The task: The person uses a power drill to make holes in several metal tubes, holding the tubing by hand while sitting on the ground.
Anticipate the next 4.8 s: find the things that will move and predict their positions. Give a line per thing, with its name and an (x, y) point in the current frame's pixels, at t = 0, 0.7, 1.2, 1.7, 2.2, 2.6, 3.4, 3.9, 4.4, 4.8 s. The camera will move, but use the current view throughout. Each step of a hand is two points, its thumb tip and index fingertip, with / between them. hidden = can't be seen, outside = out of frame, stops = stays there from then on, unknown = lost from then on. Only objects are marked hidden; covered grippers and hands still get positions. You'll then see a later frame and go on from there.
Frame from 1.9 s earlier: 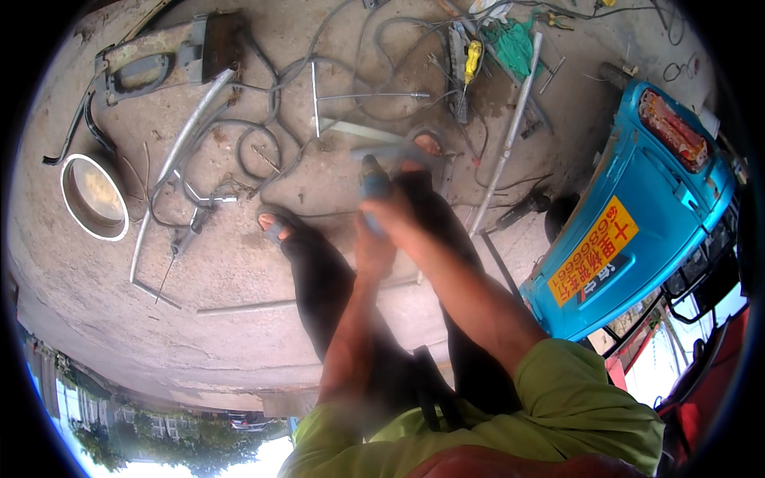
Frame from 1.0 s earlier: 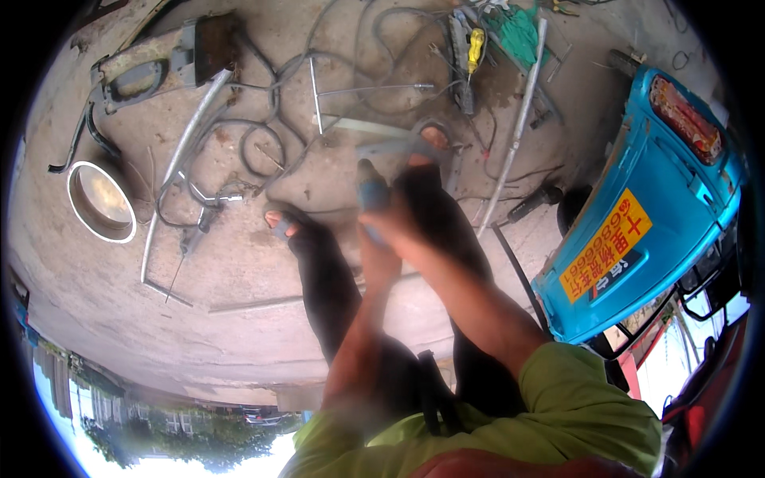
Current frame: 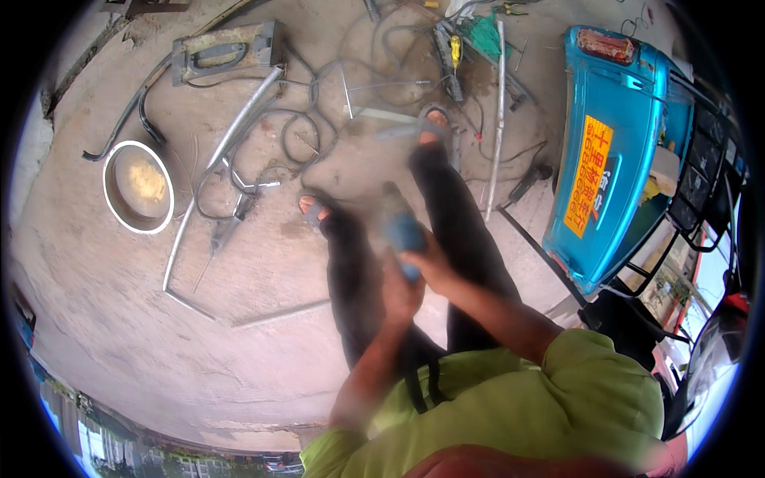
blue corded power drill: (402, 231) (385, 297) (392, 318) (374, 337) (351, 345) (344, 349) (358, 358) (395, 359) (407, 354) (405, 347)
left hand: (424, 271)/(385, 248) (386, 336)/(360, 306) (382, 352)/(370, 322) (357, 366)/(356, 341) (336, 378)/(333, 348) (328, 383)/(323, 352) (342, 386)/(336, 358) (383, 380)/(378, 362) (396, 372)/(392, 356) (400, 366)/(389, 353)
right hand: (403, 255)/(411, 222) (383, 332)/(398, 289) (386, 344)/(399, 312) (367, 358)/(379, 332) (341, 364)/(355, 338) (335, 370)/(349, 349) (355, 377)/(359, 356) (395, 373)/(394, 355) (411, 370)/(409, 354) (409, 370)/(412, 345)

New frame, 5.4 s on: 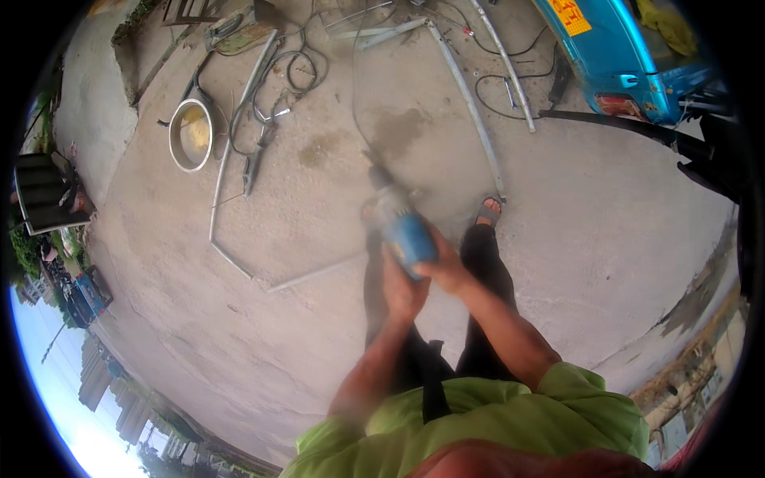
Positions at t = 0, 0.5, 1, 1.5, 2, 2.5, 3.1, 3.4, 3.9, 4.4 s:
blue corded power drill: (404, 228) (473, 255) (472, 257) (449, 266) (437, 272) (432, 280) (430, 279) (428, 276) (432, 260) (458, 265)
left hand: (429, 269)/(383, 245) (491, 292)/(456, 266) (489, 289)/(477, 274) (460, 289)/(462, 276) (431, 315)/(450, 311) (436, 310)/(455, 301) (436, 309)/(456, 304) (433, 312)/(449, 299) (430, 302)/(449, 291) (474, 282)/(461, 276)
right hand: (416, 268)/(417, 216) (476, 280)/(483, 250) (480, 261)/(485, 249) (475, 246)/(476, 251) (449, 234)/(434, 226) (422, 261)/(418, 239) (417, 265)/(413, 243) (420, 261)/(411, 237) (453, 222)/(440, 207) (492, 229)/(494, 229)

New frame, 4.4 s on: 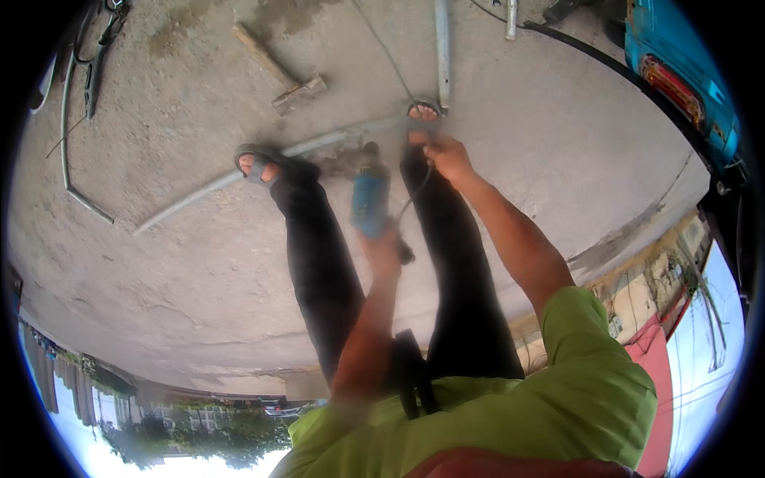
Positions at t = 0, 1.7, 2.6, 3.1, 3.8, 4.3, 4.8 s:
blue corded power drill: (371, 197) (383, 174) (382, 171) (385, 170) (382, 168) (380, 166) (379, 161)
left hand: (394, 225)/(373, 213) (406, 205)/(372, 191) (402, 205)/(369, 180) (404, 207)/(372, 181) (404, 203)/(367, 177) (403, 201)/(367, 178) (403, 197)/(362, 174)
right hand: (424, 148)/(426, 148) (384, 182)/(384, 170) (378, 183)/(388, 172) (383, 183)/(389, 172) (378, 179)/(389, 169) (375, 177)/(390, 168) (374, 166)/(391, 156)

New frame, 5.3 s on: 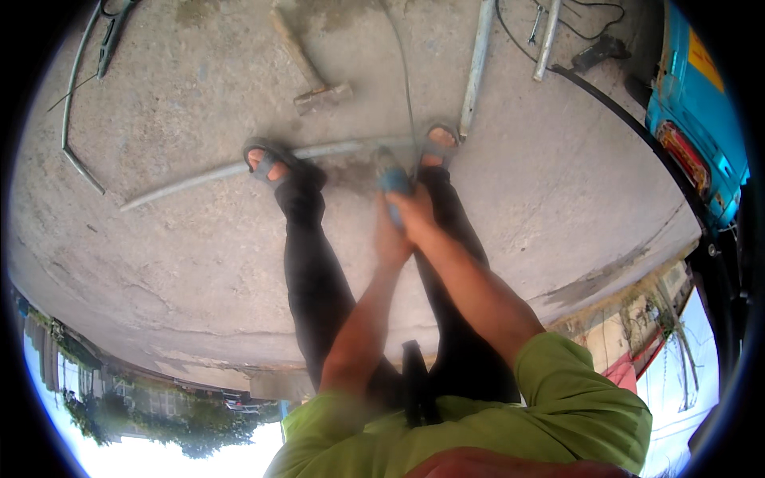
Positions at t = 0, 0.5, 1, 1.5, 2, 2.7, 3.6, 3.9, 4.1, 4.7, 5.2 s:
blue corded power drill: (393, 184) (381, 219) (268, 241) (148, 266) hidden hidden hidden hidden hidden outside outside
left hand: (417, 219)/(376, 191) (398, 248)/(374, 225) (282, 282)/(294, 251) (169, 313)/(184, 285) unknown
right hand: (388, 195)/(405, 183) (396, 221)/(400, 216) (381, 219)/(379, 216) (294, 278)/(295, 262) (316, 155)/(308, 156) unknown

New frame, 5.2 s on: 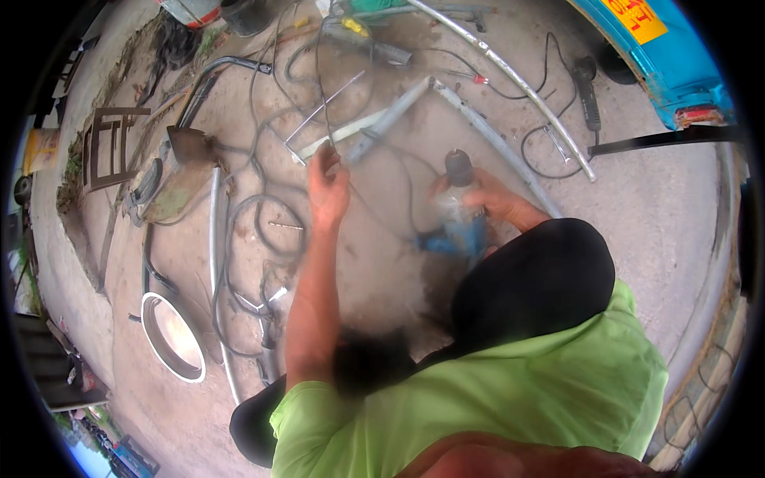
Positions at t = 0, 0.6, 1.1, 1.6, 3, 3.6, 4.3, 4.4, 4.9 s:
left hand: (343, 169)/(326, 144) (321, 175)/(314, 162) (325, 176)/(319, 165) (328, 176)/(322, 166) (335, 174)/(330, 166) stops

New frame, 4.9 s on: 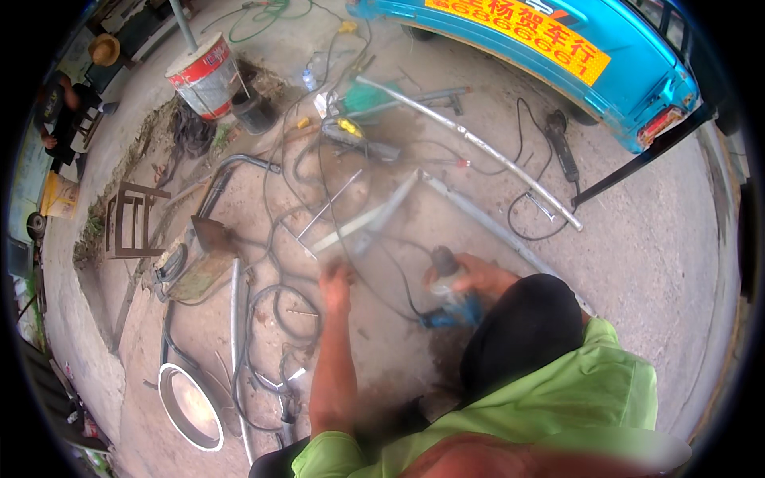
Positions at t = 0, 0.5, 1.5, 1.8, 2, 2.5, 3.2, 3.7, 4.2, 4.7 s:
blue corded power drill: (452, 294) (455, 294) (456, 292) (456, 293) (455, 293) (456, 293) (456, 296) (454, 298) (464, 276) (486, 266)
left hand: (344, 265)/(341, 258) (347, 262)/(342, 254) (382, 265)/(360, 241) (384, 266)/(361, 239) (381, 266)/(358, 240) (384, 266)/(372, 251) (400, 273)/(397, 260) (405, 275)/(400, 261) (403, 273)/(397, 259) (368, 256)/(362, 243)
right hand: (456, 290)/(431, 279) (459, 289)/(434, 279) (464, 289)/(439, 281) (463, 288)/(438, 279) (464, 289)/(438, 279) (462, 287)/(437, 280) (461, 285)/(438, 276) (465, 279)/(443, 273) (461, 244)/(455, 233) (484, 226)/(484, 227)

